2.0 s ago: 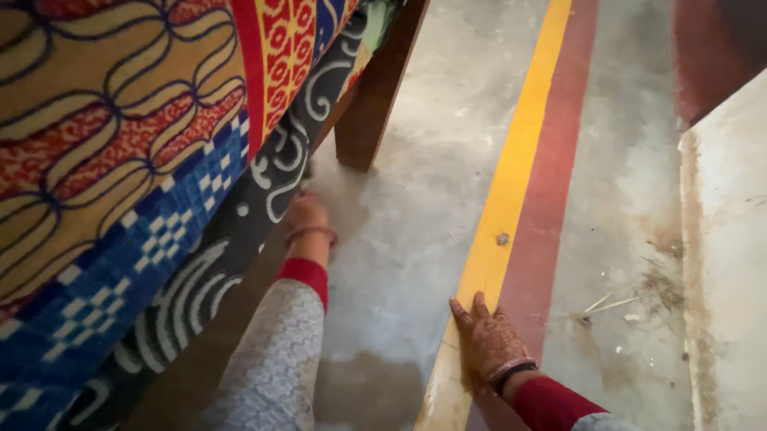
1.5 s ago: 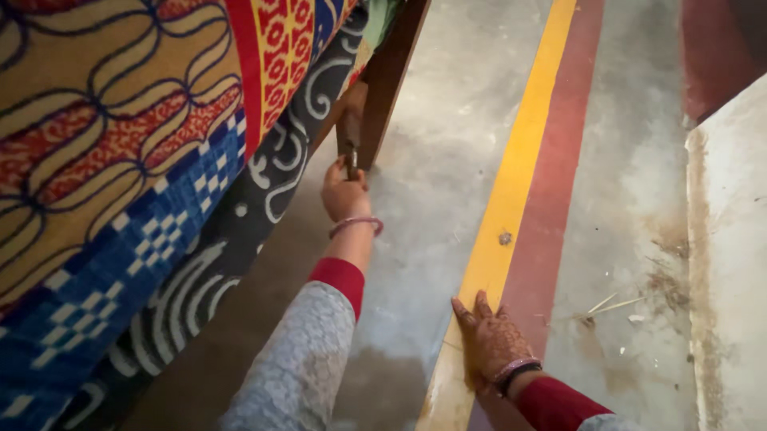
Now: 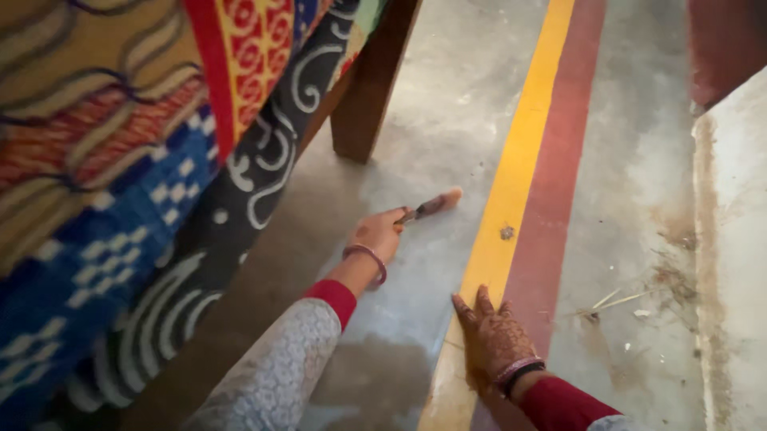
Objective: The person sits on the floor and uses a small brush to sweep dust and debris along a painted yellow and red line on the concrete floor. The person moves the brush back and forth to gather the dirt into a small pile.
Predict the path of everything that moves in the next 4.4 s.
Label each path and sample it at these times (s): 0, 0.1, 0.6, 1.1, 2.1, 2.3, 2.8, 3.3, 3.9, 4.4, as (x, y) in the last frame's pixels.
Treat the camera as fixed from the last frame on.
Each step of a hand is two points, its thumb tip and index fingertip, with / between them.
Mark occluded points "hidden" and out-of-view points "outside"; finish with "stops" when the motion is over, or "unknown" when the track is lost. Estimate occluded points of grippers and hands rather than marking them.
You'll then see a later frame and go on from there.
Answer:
small paintbrush with dark handle: (427, 208) (396, 173) (424, 121) outside (377, 116) (337, 167) (321, 198) (365, 277) (324, 289) (323, 255)
left hand: (385, 212)/(388, 211) (369, 202)/(371, 200) (385, 177)/(383, 161) (425, 113)/(425, 55) (358, 160)/(351, 143) (350, 220)/(319, 201) (346, 252)/(311, 220) (384, 354)/(358, 324) (333, 416)/(301, 391) (441, 387)/(405, 345)
right hand: (477, 358)/(457, 291) (481, 374)/(458, 291) (482, 381)/(454, 292) (465, 332)/(453, 290) (485, 375)/(466, 296) (490, 377)/(468, 289) (494, 366)/(475, 287) (371, 318)/(375, 315) (342, 302)/(327, 303) (353, 269)/(331, 248)

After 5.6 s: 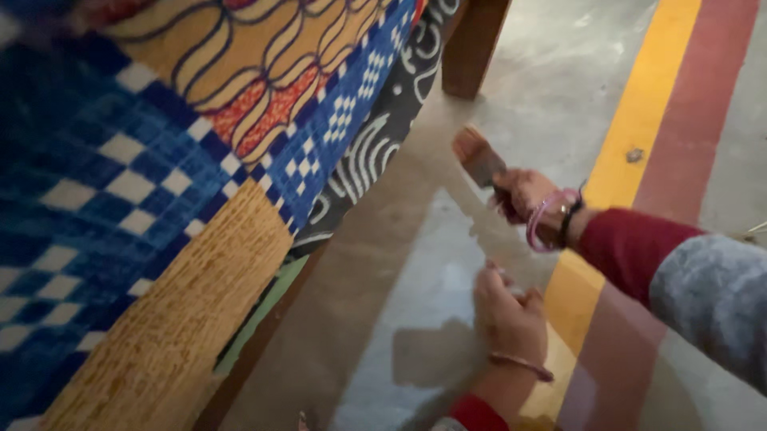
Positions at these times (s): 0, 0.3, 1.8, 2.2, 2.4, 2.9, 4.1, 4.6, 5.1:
small paintbrush with dark handle: (487, 168) (475, 206) hidden (461, 211) (397, 178) (507, 221) hidden (532, 176) (411, 150)
left hand: (534, 296)/(504, 261) (506, 272)/(481, 224) (358, 221)/(353, 220) (455, 227)/(449, 215) (403, 216)/(404, 215) (511, 252)/(508, 246) (346, 191)/(347, 193) (531, 192)/(528, 198) (438, 164)/(434, 162)
right hand: (493, 172)/(490, 182) (494, 219)/(484, 222) (538, 276)/(519, 264) (537, 278)/(532, 258) (550, 300)/(529, 257) (576, 304)/(540, 237) (570, 298)/(528, 220) (568, 298)/(529, 224) (559, 289)/(520, 222)

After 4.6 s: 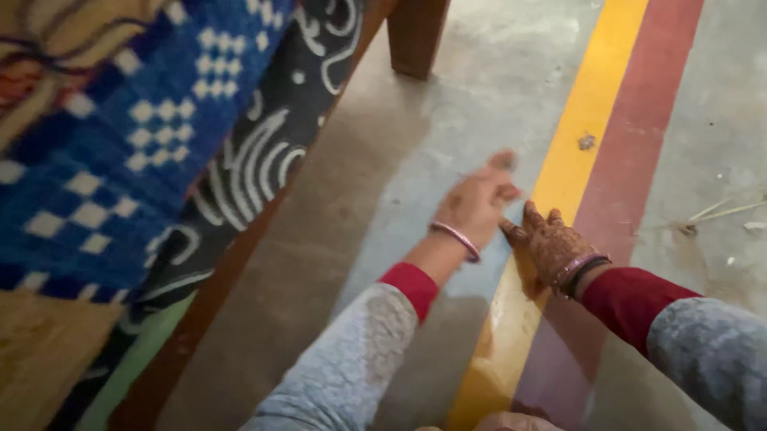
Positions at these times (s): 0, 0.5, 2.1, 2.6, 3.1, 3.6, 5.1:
small paintbrush with dark handle: (501, 165) (368, 132) (332, 108) (453, 101) (341, 192) (283, 194) (366, 165)
left hand: (499, 183)/(496, 189) (399, 148)/(395, 146) (361, 116)/(357, 113) (471, 138)/(473, 131) (370, 199)/(355, 182) (279, 207)/(254, 178) (389, 188)/(389, 197)
right hand: (536, 298)/(498, 217) (527, 289)/(488, 214) (516, 263)/(484, 200) (530, 284)/(502, 214) (542, 291)/(506, 215) (529, 301)/(500, 244) (537, 236)/(529, 230)

